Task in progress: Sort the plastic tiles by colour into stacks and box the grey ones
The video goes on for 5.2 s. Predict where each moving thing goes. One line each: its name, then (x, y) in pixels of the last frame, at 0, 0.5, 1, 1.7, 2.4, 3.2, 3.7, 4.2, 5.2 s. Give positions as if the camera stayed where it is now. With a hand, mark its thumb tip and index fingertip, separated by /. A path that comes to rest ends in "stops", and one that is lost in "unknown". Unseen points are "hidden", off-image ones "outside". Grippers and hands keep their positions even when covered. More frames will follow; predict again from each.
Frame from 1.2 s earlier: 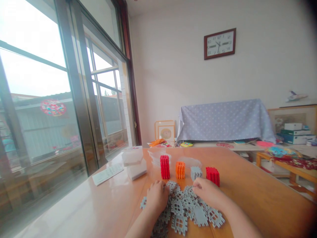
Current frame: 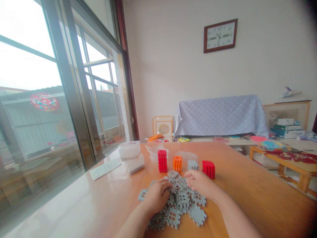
solid grey plastic tile: (197, 215) (197, 215) (197, 215) (197, 215) (197, 215) (199, 209) (189, 201) (188, 203) (191, 160)
grey window tile: (199, 198) (200, 195) (194, 196) (191, 185) (203, 209) hidden hidden hidden (205, 203)
left hand: (167, 192)/(175, 188) (176, 193)/(175, 185) (175, 197)/(176, 188) (184, 221)/(189, 211) (187, 227)/(192, 226) (182, 224)/(186, 208) (186, 216)/(183, 196) (182, 213)/(182, 189) (172, 192)/(172, 184)
right hand: (189, 181)/(185, 178) (200, 193)/(201, 187) (193, 192)/(194, 188) (200, 183)/(201, 183) (215, 206)/(207, 201) (205, 207)/(207, 220) (196, 198)/(192, 207) (196, 212)/(183, 198) (197, 164)/(191, 160)

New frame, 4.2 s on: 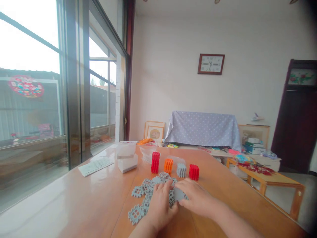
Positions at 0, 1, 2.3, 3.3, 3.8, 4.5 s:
solid grey plastic tile: (179, 194) (182, 162) (180, 164) (180, 164) hidden hidden
solid grey plastic tile: hidden hidden (163, 183) (161, 179) (177, 168) (182, 163)
left hand: (173, 204)/(174, 184) (166, 187)/(166, 180) (146, 178)/(143, 175) (159, 180)/(157, 176) (158, 175)/(156, 174) (156, 173)/(154, 174)
right hand: (184, 202)/(175, 191) (186, 166)/(182, 163) (166, 190)/(161, 184) (168, 186)/(161, 173) (178, 174)/(174, 165) (184, 168)/(180, 159)

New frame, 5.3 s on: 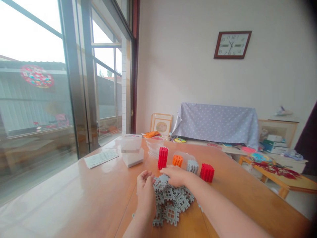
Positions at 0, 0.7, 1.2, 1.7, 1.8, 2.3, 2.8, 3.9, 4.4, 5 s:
solid grey plastic tile: (164, 178) (163, 176) (187, 159) (192, 161) stops
left hand: (152, 175)/(148, 172) (159, 177)/(155, 173) (161, 175)/(159, 174) (161, 174)/(159, 174) (161, 174)/(159, 174) (160, 175)/(159, 174) (171, 203)/(173, 189) (179, 193)/(176, 182) (200, 226)/(202, 218) (188, 217)/(188, 207)
right hand: (170, 181)/(162, 178) (166, 183)/(159, 169) (189, 166)/(184, 158) (196, 165)/(193, 160) (196, 164)/(193, 158) (191, 161)/(189, 164) (181, 210)/(180, 189) (229, 201)/(221, 191) (219, 202)/(212, 194) (211, 203)/(206, 204)

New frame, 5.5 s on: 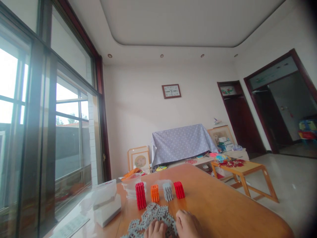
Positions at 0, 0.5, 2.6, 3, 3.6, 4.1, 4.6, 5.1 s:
grey window tile: hidden hidden (171, 218) (178, 222) (178, 225) hidden hidden hidden
grey window tile: hidden hidden hidden hidden hidden (165, 227) (159, 217) (161, 217)
right hand: (181, 220)/(179, 223) (181, 221)/(178, 225) (177, 226)/(173, 209) (184, 229)/(179, 214) (182, 233)/(176, 219) (171, 237)/(168, 223) (168, 212)/(164, 211) (173, 222)/(168, 206)

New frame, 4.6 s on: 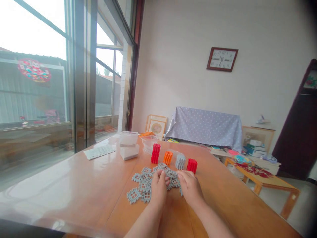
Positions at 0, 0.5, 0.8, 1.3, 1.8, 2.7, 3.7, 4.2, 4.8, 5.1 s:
grey window tile: (173, 177) (175, 178) (178, 181) (184, 186) (185, 189) stops
grey window tile: hidden hidden hidden hidden hidden hidden (168, 168) (171, 168) (187, 182) (187, 186)
left hand: (166, 171)/(165, 172) (174, 181)/(170, 176) (177, 183)/(173, 180) (173, 176)/(170, 176) (169, 174)/(167, 174) (170, 177)/(166, 164) (160, 175)/(163, 167) (165, 175)/(168, 166) (164, 174)/(167, 171) (163, 172)/(166, 170)
right hand: (181, 176)/(176, 174) (183, 185)/(182, 172) (181, 187)/(179, 173) (191, 192)/(187, 181) (189, 191)/(187, 181) (178, 168)/(175, 166) (174, 174)/(170, 165) (174, 176)/(172, 165) (191, 189)/(188, 180) (189, 191)/(188, 182)

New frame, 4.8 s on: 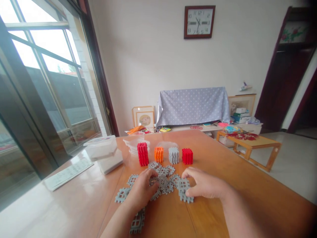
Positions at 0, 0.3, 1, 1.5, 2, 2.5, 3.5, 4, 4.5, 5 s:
grey window tile: (186, 196) (186, 196) (186, 196) (184, 193) (173, 185) stops
grey window tile: (184, 196) (184, 196) (184, 196) (184, 191) (173, 184) stops
grey window tile: (184, 196) (184, 196) (184, 196) (183, 191) (172, 183) stops
grey window tile: (184, 187) (185, 192) (185, 192) (184, 190) (172, 183) stops
left hand: (154, 184)/(157, 179) (153, 182)/(156, 177) (163, 195)/(170, 190) (160, 189)/(163, 188) (158, 185)/(163, 182) (165, 188)/(166, 179) (167, 191)/(167, 180) (168, 190)/(167, 180) (168, 188)/(167, 181) (168, 188)/(168, 183)
right hand: (191, 194)/(185, 182) (189, 197)/(185, 183) (177, 178)/(174, 167) (189, 202)/(180, 187) (176, 193)/(166, 173) (185, 187)/(187, 190) (177, 175)/(173, 175) (181, 179)/(178, 177) (178, 184)/(175, 176) (180, 190)/(173, 181)

